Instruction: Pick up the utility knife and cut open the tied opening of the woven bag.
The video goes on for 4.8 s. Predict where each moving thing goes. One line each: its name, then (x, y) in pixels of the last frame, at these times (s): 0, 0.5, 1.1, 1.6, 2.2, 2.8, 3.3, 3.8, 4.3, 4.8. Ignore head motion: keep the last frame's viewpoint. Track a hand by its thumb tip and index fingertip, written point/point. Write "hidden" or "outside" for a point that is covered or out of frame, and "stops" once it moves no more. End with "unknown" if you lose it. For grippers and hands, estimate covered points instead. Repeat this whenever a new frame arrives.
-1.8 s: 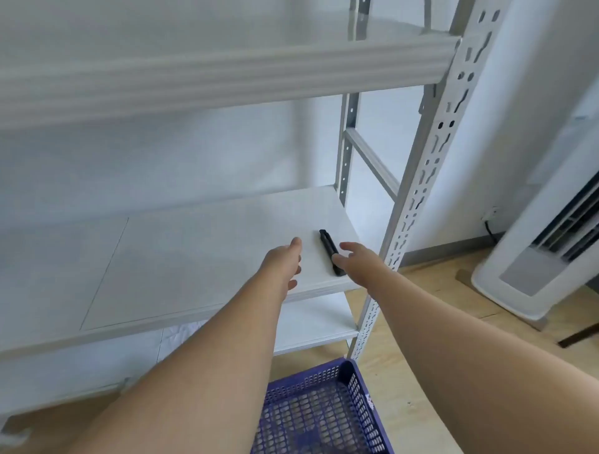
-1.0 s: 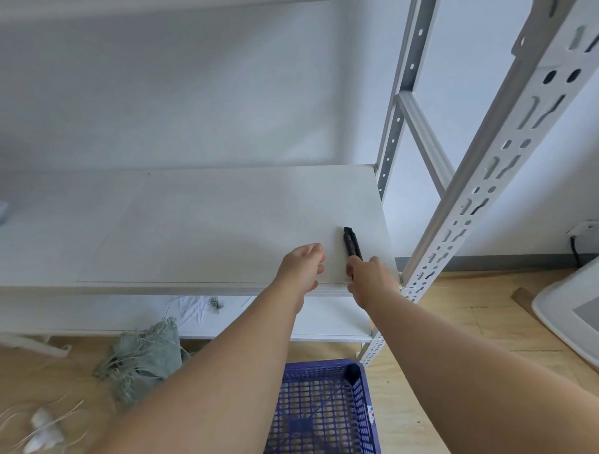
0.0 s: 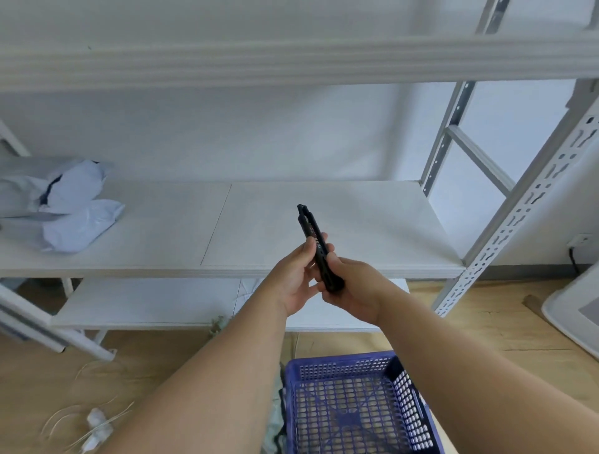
black utility knife: (320, 250) (294, 296) (286, 385) (250, 408) (249, 415) (260, 386) (261, 376) (257, 384) (257, 394) (267, 379)
green woven bag: (267, 403) (267, 403) (267, 403) (267, 403) (267, 403) (231, 407) (234, 415) (229, 414) (229, 419) (232, 420)
left hand: (313, 238)/(329, 237) (293, 285)/(306, 290) (269, 354)/(278, 351) (190, 394)/(197, 389) (224, 417)/(229, 402) (252, 407)/(248, 373) (251, 403)/(244, 372) (246, 400)/(242, 367) (248, 396)/(242, 371) (252, 410)/(248, 384)
right hand: (327, 254)/(308, 263) (293, 279)/(284, 316) (263, 365)/(267, 384) (234, 397)/(237, 392) (242, 420)/(236, 412) (251, 388)/(251, 375) (250, 378)/(250, 374) (243, 393)/(248, 389) (240, 397)/(243, 391) (251, 379)/(250, 384)

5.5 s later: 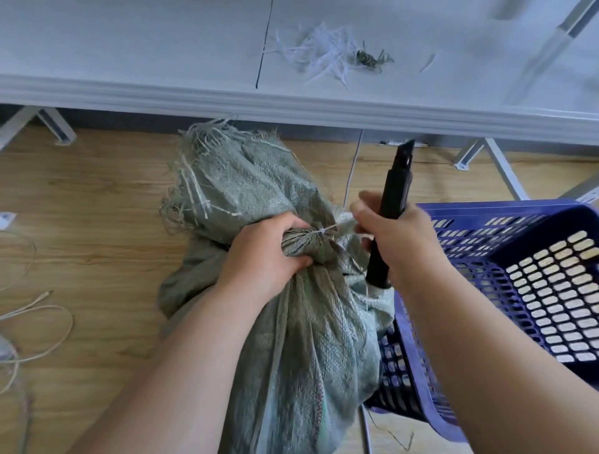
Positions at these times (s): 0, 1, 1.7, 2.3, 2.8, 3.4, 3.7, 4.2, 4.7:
black utility knife: (390, 215) (379, 280) (404, 318) (412, 323) (416, 333) (418, 330) (451, 312) (434, 284) (484, 210)
green woven bag: (290, 286) (314, 292) (351, 301) (358, 303) (355, 305) (353, 308) (345, 306) (377, 316) (341, 268)
left hand: (314, 258)/(312, 227) (329, 249)/(321, 224) (346, 256)/(346, 231) (346, 261)/(351, 234) (341, 261)/(353, 237) (343, 263)/(355, 242) (325, 262)/(339, 241) (364, 266)/(366, 246) (364, 248)/(350, 225)
right hand: (352, 205)/(354, 200) (375, 246)/(358, 266) (380, 270)/(370, 285) (390, 265)/(373, 297) (396, 275)/(373, 306) (397, 270)/(377, 301) (430, 247)/(403, 281) (396, 259)/(399, 250) (452, 175)/(455, 196)

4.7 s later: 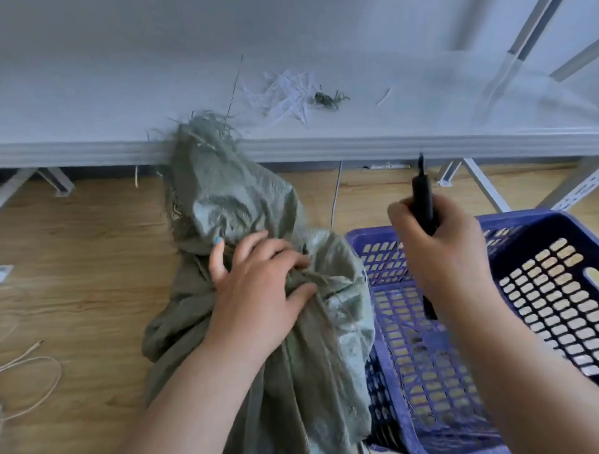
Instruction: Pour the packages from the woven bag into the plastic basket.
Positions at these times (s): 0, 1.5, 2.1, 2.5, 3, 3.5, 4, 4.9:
black utility knife: (427, 234) (311, 206) (303, 203) (315, 193) (334, 200) (518, 350) (480, 342) (460, 340)
green woven bag: (271, 304) (246, 300) (246, 293) (235, 309) (255, 291) (353, 296) (343, 349) (350, 373)
left hand: (323, 278)/(312, 256) (306, 248)/(296, 248) (304, 238)/(296, 249) (301, 237)/(291, 230) (260, 188)/(254, 171) (470, 296)/(430, 226) (412, 339)/(415, 340) (416, 315)/(393, 274)
right hand: (393, 203)/(399, 223) (308, 177)/(300, 178) (295, 205)/(279, 197) (271, 169)/(285, 182) (273, 167)/(294, 193) (498, 296)/(502, 307) (460, 312)/(453, 315) (439, 313)/(431, 318)

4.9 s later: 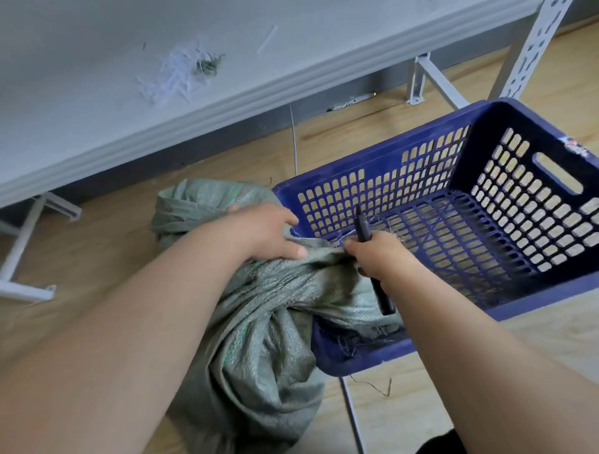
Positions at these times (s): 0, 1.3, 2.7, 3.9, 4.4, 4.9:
black utility knife: (373, 260) (324, 202) outside hidden hidden hidden
green woven bag: (262, 309) (238, 304) outside hidden hidden hidden
left hand: (306, 249)/(297, 216) (179, 280)/(183, 281) outside outside unknown
right hand: (345, 241)/(350, 247) (311, 210)/(304, 196) outside unknown

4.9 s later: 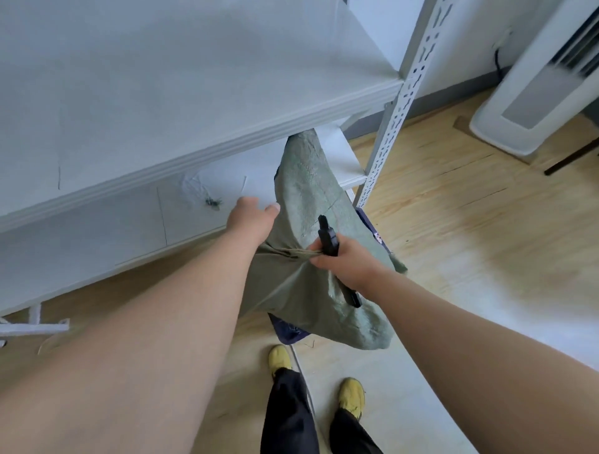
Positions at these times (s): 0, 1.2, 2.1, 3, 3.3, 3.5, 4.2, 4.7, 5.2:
black utility knife: (338, 262) (384, 203) (461, 207) (401, 158) (441, 146) (458, 147) (438, 162) (418, 169) (393, 96)
green woven bag: (314, 257) (326, 237) (367, 259) (310, 247) (340, 225) (357, 225) (365, 253) (349, 257) (338, 244)
left hand: (276, 203)/(255, 200) (339, 209)/(334, 221) (321, 254)/(328, 242) (212, 190)/(225, 172) (249, 160)/(270, 144) (275, 163)/(294, 147) (344, 181)/(334, 144) (339, 163)/(346, 161) (297, 123)/(323, 103)
right hand: (313, 260)/(311, 255) (364, 168)/(369, 170) (436, 209)/(438, 198) (374, 153)/(371, 143) (422, 127)/(420, 124) (443, 130)/(440, 127) (407, 141)/(408, 141) (379, 168)/(382, 159) (379, 88)/(373, 86)

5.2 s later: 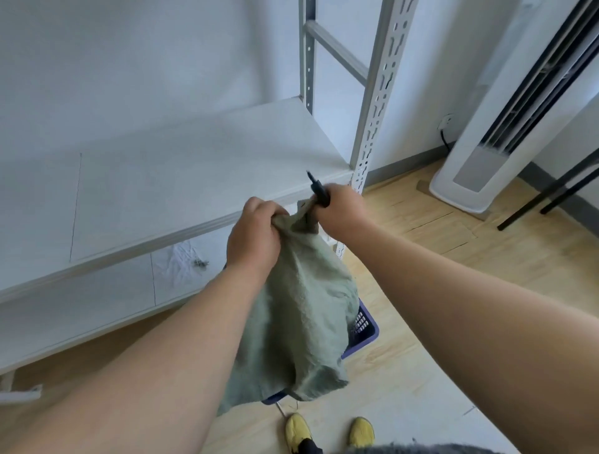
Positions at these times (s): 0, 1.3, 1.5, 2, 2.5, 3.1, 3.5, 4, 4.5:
black utility knife: (328, 206) (331, 221) (327, 212) (348, 224) (263, 238) (296, 191) (309, 192) (281, 198) (302, 214)
green woven bag: (295, 309) (292, 305) (294, 300) (299, 313) (294, 314) (279, 287) (293, 291) (294, 290) (288, 302)
left hand: (265, 223)/(283, 209) (260, 215)/(259, 208) (246, 214)/(245, 206) (263, 278)/(251, 271) (245, 254)/(249, 261) (209, 240)/(213, 240) (227, 237)/(229, 237) (250, 223)/(253, 222) (208, 306)/(206, 310)
right hand: (319, 201)/(315, 200) (310, 207)/(311, 206) (304, 200)/(309, 200) (323, 210)/(322, 214) (252, 241)/(238, 224) (273, 189)/(278, 187) (291, 188)/(294, 188) (262, 198)/(250, 173) (291, 216)/(288, 209)

